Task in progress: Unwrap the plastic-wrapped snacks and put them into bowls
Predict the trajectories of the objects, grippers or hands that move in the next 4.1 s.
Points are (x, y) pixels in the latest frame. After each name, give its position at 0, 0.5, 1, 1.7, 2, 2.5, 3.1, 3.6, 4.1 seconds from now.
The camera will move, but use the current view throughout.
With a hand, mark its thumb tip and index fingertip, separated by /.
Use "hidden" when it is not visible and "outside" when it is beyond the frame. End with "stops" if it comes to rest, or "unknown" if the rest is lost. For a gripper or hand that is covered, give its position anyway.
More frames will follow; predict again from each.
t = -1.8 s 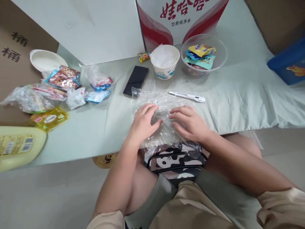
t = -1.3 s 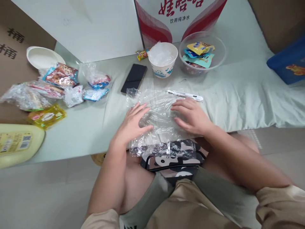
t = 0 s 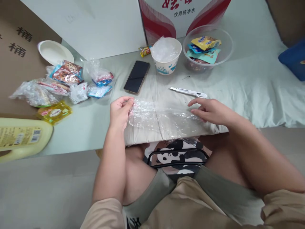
clear plastic wrap sheet: (160, 116) (167, 126) (166, 107) (165, 118) (163, 111) (163, 107) (164, 111) (171, 97) (174, 107)
left hand: (134, 98)/(132, 99) (154, 112)/(149, 97) (161, 106)/(162, 101) (157, 106)/(153, 110) (156, 106)/(146, 90) (156, 102)/(154, 99) (151, 106)/(148, 101) (152, 104)/(145, 97) (173, 109)/(171, 112)
right hand: (189, 112)/(186, 110) (179, 114)/(176, 104) (172, 101)/(175, 103) (177, 101)/(178, 107) (175, 105)/(179, 88) (175, 104)/(173, 95) (179, 104)/(175, 102) (183, 97)/(186, 93) (173, 110)/(177, 103)

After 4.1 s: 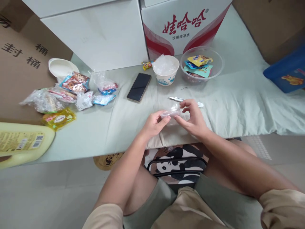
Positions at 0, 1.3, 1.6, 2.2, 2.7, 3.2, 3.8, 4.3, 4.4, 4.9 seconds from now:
white paper bowl with blue print: (166, 70) (166, 70) (166, 70) (166, 70) (166, 70) (166, 70) (166, 70) (165, 54) (179, 36) (255, 48)
red and blue snack packets: (108, 88) (108, 88) (108, 88) (109, 87) (168, 101) (163, 106) (160, 110) stops
clear plastic wrap sheet: (103, 81) (103, 81) (103, 81) (107, 88) (166, 103) (163, 107) (161, 108) stops
left hand: (172, 117)/(171, 119) (154, 115)/(144, 124) (154, 118)/(143, 125) (159, 121)/(151, 127) (161, 114)/(160, 106) (164, 106)/(158, 98) (144, 95)/(143, 90) (166, 66)/(166, 60) (182, 56)/(181, 51) (253, 59)/(253, 59)

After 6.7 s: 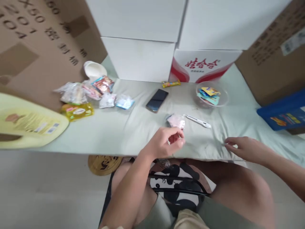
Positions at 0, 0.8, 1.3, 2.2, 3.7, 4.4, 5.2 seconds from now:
white paper bowl with blue print: (95, 71) (95, 71) (95, 71) (95, 71) (95, 71) (176, 80) (183, 94)
red and blue snack packets: (176, 121) (176, 121) (175, 127) (182, 128) (126, 117) (145, 120) (172, 118)
clear plastic wrap sheet: (176, 121) (176, 121) (179, 129) (184, 124) (124, 117) (144, 119) (173, 118)
left hand: (183, 142)/(181, 142) (134, 125)/(135, 127) (157, 125)/(156, 128) (177, 129)/(179, 130) (118, 108)/(120, 111) (143, 111)/(142, 112) (175, 113)/(169, 112)
right hand: (223, 142)/(223, 143) (144, 114)/(142, 111) (182, 140)/(181, 129) (187, 121)/(188, 122) (109, 83)/(105, 80) (168, 90)/(170, 87) (197, 120)/(195, 120)

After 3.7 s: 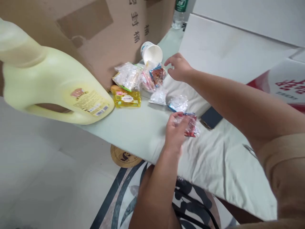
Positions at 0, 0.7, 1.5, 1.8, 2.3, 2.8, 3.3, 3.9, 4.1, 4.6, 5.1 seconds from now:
white paper bowl with blue print: (152, 53) (283, 102) (267, 120) stops
white utility knife: (250, 150) (250, 150) (261, 153) (263, 166) (286, 163) (259, 153) (257, 153) (271, 152) stops
red and blue snack packets: (189, 125) (210, 136) (242, 147) (241, 163) (254, 151) (232, 134) (231, 137) (236, 150) (237, 153) (246, 157) (235, 161)
clear plastic wrap sheet: (190, 125) (214, 137) (251, 150) (251, 165) (274, 152) (247, 141) (241, 138) (243, 148) (253, 160) (259, 154) (271, 157)
left hand: (192, 114)/(182, 114) (223, 130)/(208, 125) (261, 145)/(241, 138) (256, 159)/(245, 144) (276, 166)/(253, 141) (241, 144)/(238, 126) (237, 136)/(229, 129) (229, 135)/(222, 129) (230, 139)/(222, 138) (251, 139)/(236, 144) (265, 139)/(241, 150)
right hand: (167, 72)/(164, 67) (264, 111)/(267, 108) (268, 159)/(262, 156) (264, 176)/(257, 158) (269, 159)/(260, 154) (272, 163)/(257, 153) (267, 160)/(260, 152) (263, 168)/(260, 168) (282, 173)/(287, 175) (246, 172)/(235, 168) (232, 166)/(237, 149)

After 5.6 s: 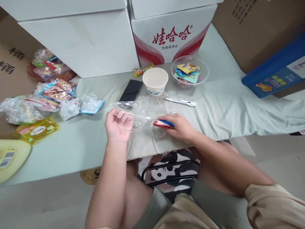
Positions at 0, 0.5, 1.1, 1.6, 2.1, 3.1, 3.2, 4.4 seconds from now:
red and blue snack packets: (163, 123) (208, 89) (200, 74) (200, 77) stops
clear plastic wrap sheet: (141, 118) (143, 113) (146, 115) (138, 115) (146, 116) (153, 114) (152, 115) (156, 141)
left hand: (117, 106)/(114, 117) (116, 109)/(111, 118) (115, 109)/(111, 117) (119, 110)/(114, 118) (124, 113)/(120, 119) (112, 112)/(107, 117) (112, 112)/(106, 117) (136, 133)/(137, 123)
right hand: (162, 126)/(156, 120) (203, 92)/(196, 85) (207, 69)/(198, 61) (200, 84)/(192, 71) (169, 116)/(166, 115) (175, 124)/(176, 106) (175, 121)/(175, 105) (175, 140)/(166, 124)

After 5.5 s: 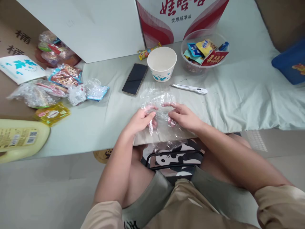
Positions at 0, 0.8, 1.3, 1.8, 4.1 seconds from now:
clear plastic wrap sheet: (162, 119) (163, 114) (162, 110) (165, 119) hidden
left hand: (159, 113)/(158, 109) (153, 115)/(146, 105) (157, 111)/(153, 103) (149, 113)/(148, 117) (154, 126)/(157, 123)
right hand: (165, 114)/(160, 106) (171, 114)/(171, 96) (168, 112)/(170, 106) (181, 104)/(177, 113) (101, 95)/(97, 89)

